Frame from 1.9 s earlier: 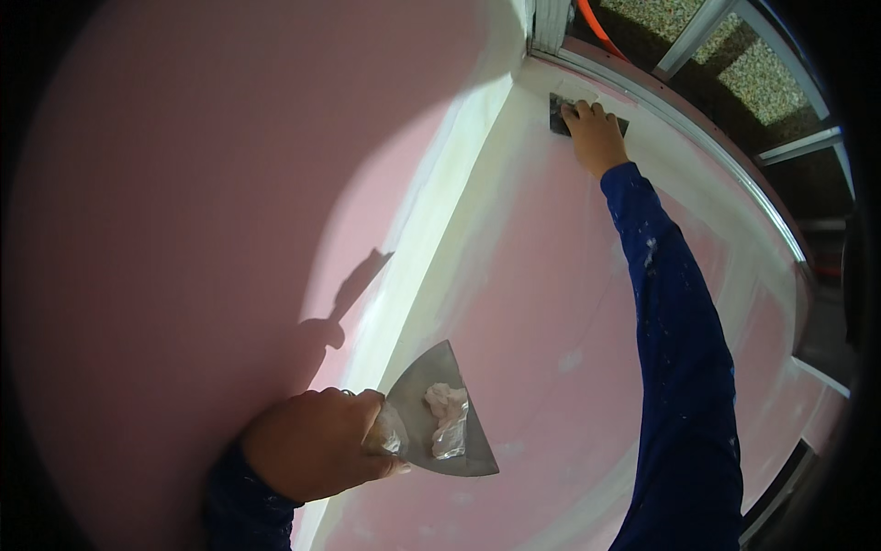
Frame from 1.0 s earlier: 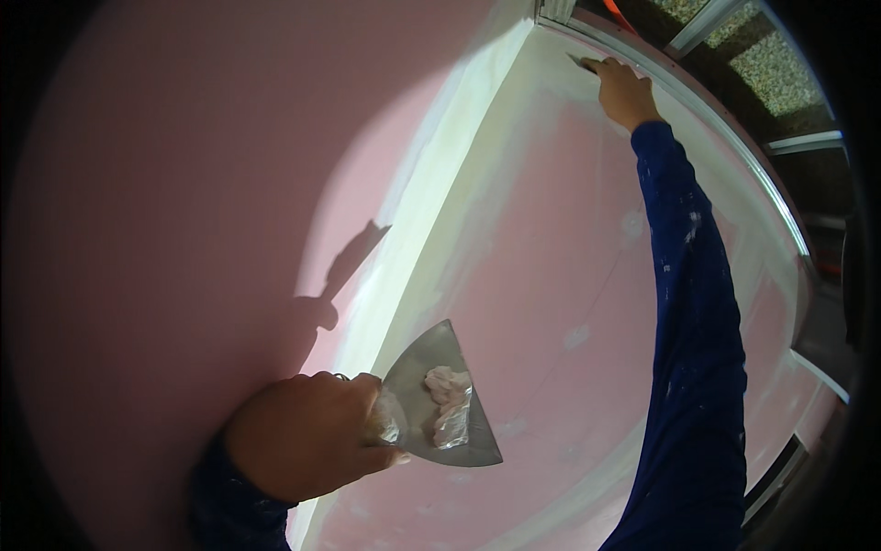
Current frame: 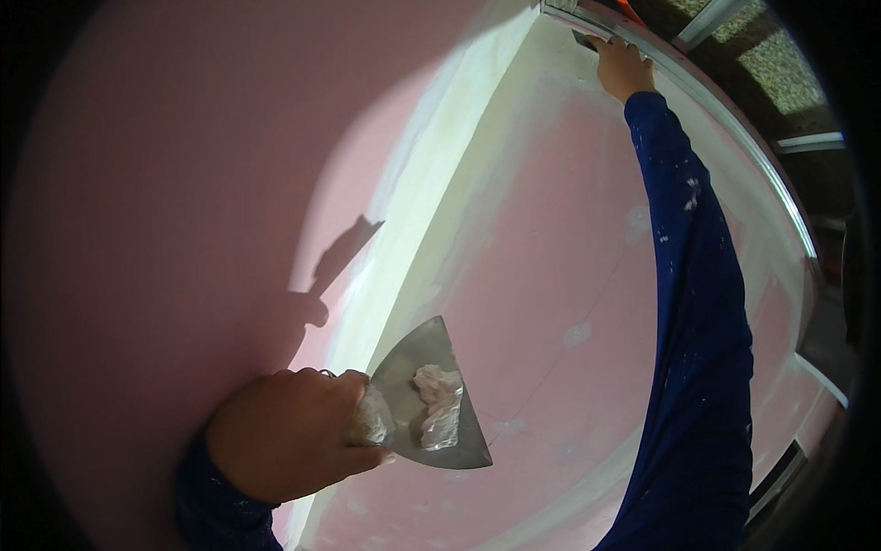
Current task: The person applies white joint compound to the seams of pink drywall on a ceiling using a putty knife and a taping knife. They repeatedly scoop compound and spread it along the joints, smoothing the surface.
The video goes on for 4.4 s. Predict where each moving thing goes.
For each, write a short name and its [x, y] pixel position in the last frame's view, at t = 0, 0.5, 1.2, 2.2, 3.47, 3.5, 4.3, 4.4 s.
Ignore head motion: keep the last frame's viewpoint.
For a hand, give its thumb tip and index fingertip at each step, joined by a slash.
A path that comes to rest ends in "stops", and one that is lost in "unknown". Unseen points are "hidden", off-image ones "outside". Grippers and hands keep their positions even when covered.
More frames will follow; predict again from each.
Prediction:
dark rectangular scraper blade: [606, 50] [585, 88] [631, 104] [620, 119] [601, 53] [601, 53] [580, 51] [575, 56]
left hand: [377, 454]/[346, 405] [382, 461]/[344, 413] [373, 456]/[340, 410] [370, 455]/[338, 414] [372, 456]/[340, 422] stops
right hand: [608, 59]/[590, 36] [588, 103]/[572, 78] [634, 122]/[619, 91] [634, 136]/[612, 103] [600, 68]/[589, 43] [598, 68]/[587, 43] [570, 59]/[567, 38] [562, 62]/[562, 44]

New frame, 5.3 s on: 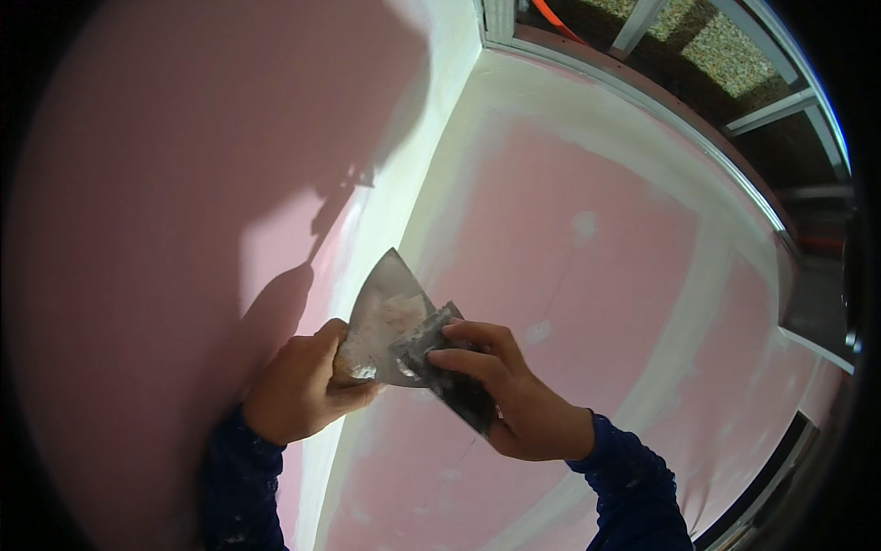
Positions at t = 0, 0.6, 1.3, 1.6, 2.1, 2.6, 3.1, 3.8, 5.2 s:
wide triangular-blade putty knife: [376, 339] [413, 316] [405, 320] [405, 319] [402, 319] [399, 326] [409, 258] [412, 266] [407, 281]
dark rectangular scraper blade: [452, 369] [550, 74] [539, 72] [543, 56] [538, 56] [545, 47] [530, 62] [563, 43] [547, 82]
left hand: [376, 388]/[351, 352] [390, 373]/[358, 333] [373, 388]/[342, 338] [374, 383]/[344, 336] [375, 386]/[340, 337] [375, 389]/[341, 339] [375, 313]/[342, 275] [380, 322]/[352, 279] [372, 333]/[342, 291]
right hand: [474, 394]/[433, 346] [556, 90]/[545, 65] [529, 80]/[521, 61] [535, 63]/[529, 45] [526, 64]/[522, 49] [536, 51]/[526, 35] [522, 71]/[518, 56] [557, 53]/[551, 35] [551, 92]/[539, 71]

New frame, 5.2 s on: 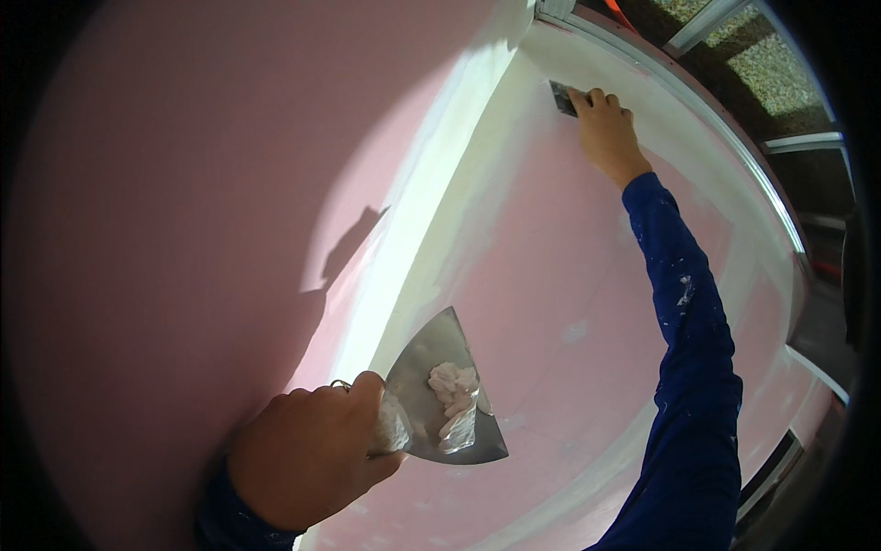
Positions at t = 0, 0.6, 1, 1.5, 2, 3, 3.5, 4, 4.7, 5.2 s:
wide triangular-blade putty knife: [424, 401] [406, 428] [407, 429] [403, 431] [400, 432] [402, 437] [399, 431] [443, 509] outside [455, 540]
dark rectangular scraper blade: [582, 105] [640, 90] [633, 123] [625, 99] [606, 80] [564, 113] [576, 357] [510, 542] outside outside
left hand: [392, 453]/[359, 414] [377, 480]/[346, 443] [377, 478]/[346, 440] [372, 480]/[341, 446] [373, 477]/[342, 448] [375, 484]/[345, 452] [379, 470]/[355, 434] [437, 538]/[426, 518] outside outside/[431, 540]
right hand: [586, 119]/[575, 90] [637, 107]/[630, 79] [638, 147]/[627, 110] [629, 119]/[615, 87] [603, 96]/[593, 65] [555, 130]/[547, 99] [584, 376]/[577, 347] [496, 549]/[494, 532] outside/[493, 545] outside

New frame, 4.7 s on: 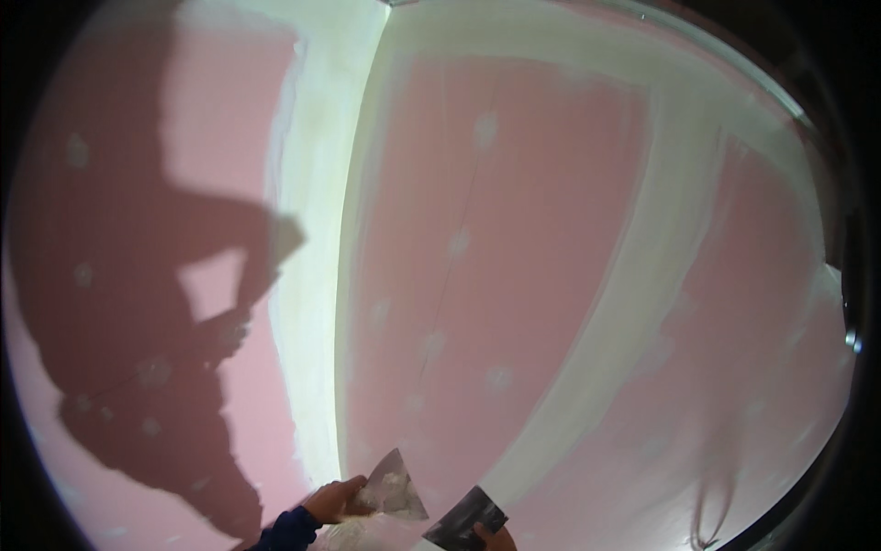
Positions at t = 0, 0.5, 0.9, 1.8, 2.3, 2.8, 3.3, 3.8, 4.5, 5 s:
wide triangular-blade putty knife: [384, 492] [394, 473] [402, 498] [375, 476] [304, 376] [246, 254] [261, 267] [264, 271] stops
dark rectangular scraper blade: [465, 523] [450, 532] [474, 531] [529, 525] [535, 487] [612, 351] [588, 29] outside [548, 14] [545, 5]
left hand: [376, 513]/[365, 490] [370, 492]/[365, 465] [373, 512]/[378, 486] [347, 490]/[357, 466] unknown
right hand: [477, 520]/[474, 505] [460, 528]/[453, 520] [482, 539]/[470, 525] [539, 536]/[509, 536] [549, 481]/[536, 465] [630, 331]/[613, 324] [601, 36]/[595, 23] [567, 5]/outside [565, 33]/[547, 9] [563, 21]/outside

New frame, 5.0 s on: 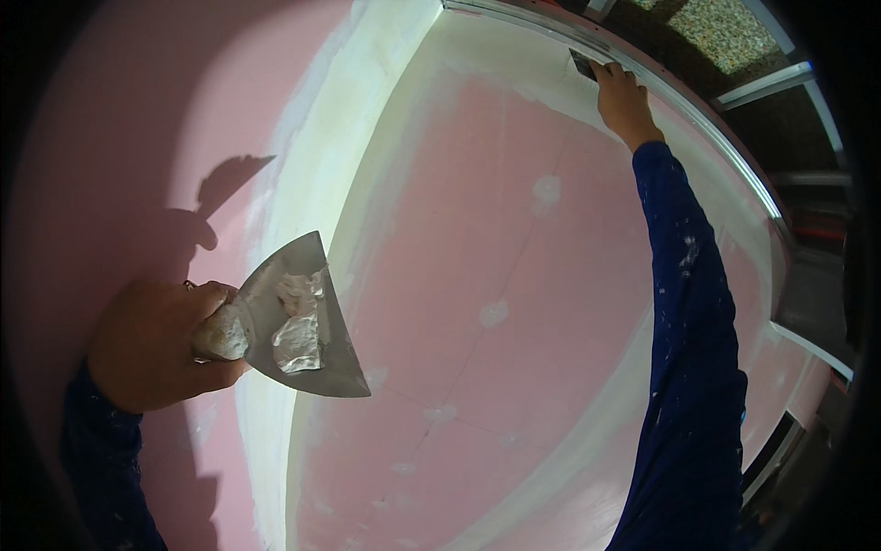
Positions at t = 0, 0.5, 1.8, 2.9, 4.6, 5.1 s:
dark rectangular scraper blade: [595, 70] [591, 85] [578, 118] [546, 93] [626, 94] [623, 73]
right hand: [607, 90]/[595, 64] [603, 98]/[591, 77] [595, 131]/[577, 103] [545, 108]/[535, 82] [638, 114]/[628, 85] [626, 94]/[617, 68]

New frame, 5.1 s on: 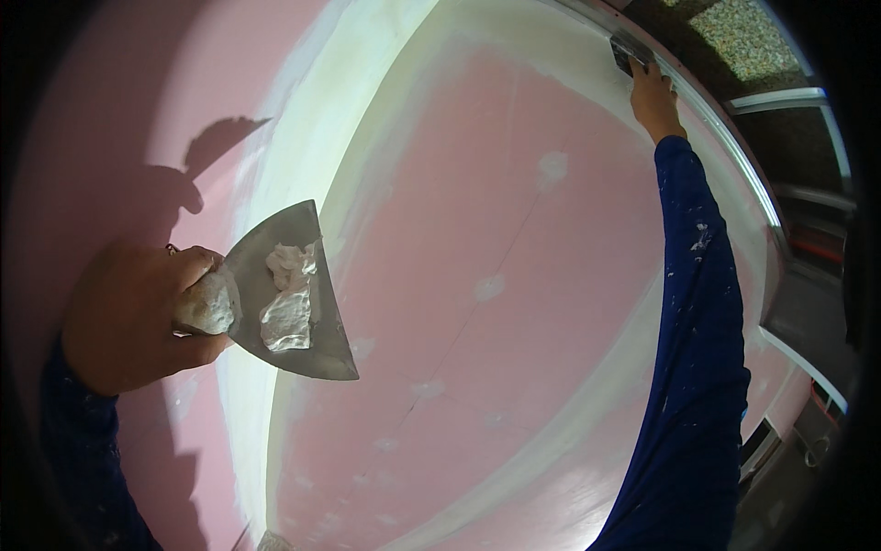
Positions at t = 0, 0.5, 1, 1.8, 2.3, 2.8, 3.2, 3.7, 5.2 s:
wide triangular-blade putty knife: [259, 296] [250, 299] [258, 296] [253, 293] [257, 298] [254, 297] [245, 296] [236, 295] [246, 297]
dark rectangular scraper blade: [637, 62] [622, 89] [647, 85] [630, 64] [629, 69] [635, 112] [678, 100] [669, 147] [674, 110]
left hand: [213, 342]/[202, 282] [188, 346]/[191, 269] [208, 342]/[200, 282] [208, 332]/[198, 275] [199, 347]/[198, 285] [199, 345]/[196, 281] [197, 339]/[193, 278] [199, 334]/[198, 259] [196, 330]/[195, 264]
right hand: [638, 83]/[631, 57] [636, 109]/[621, 78] [657, 109]/[646, 78] [637, 83]/[630, 57] [633, 89]/[625, 62] [647, 135]/[636, 104] [681, 124]/[677, 97] [679, 168]/[670, 134] [682, 134]/[672, 100]

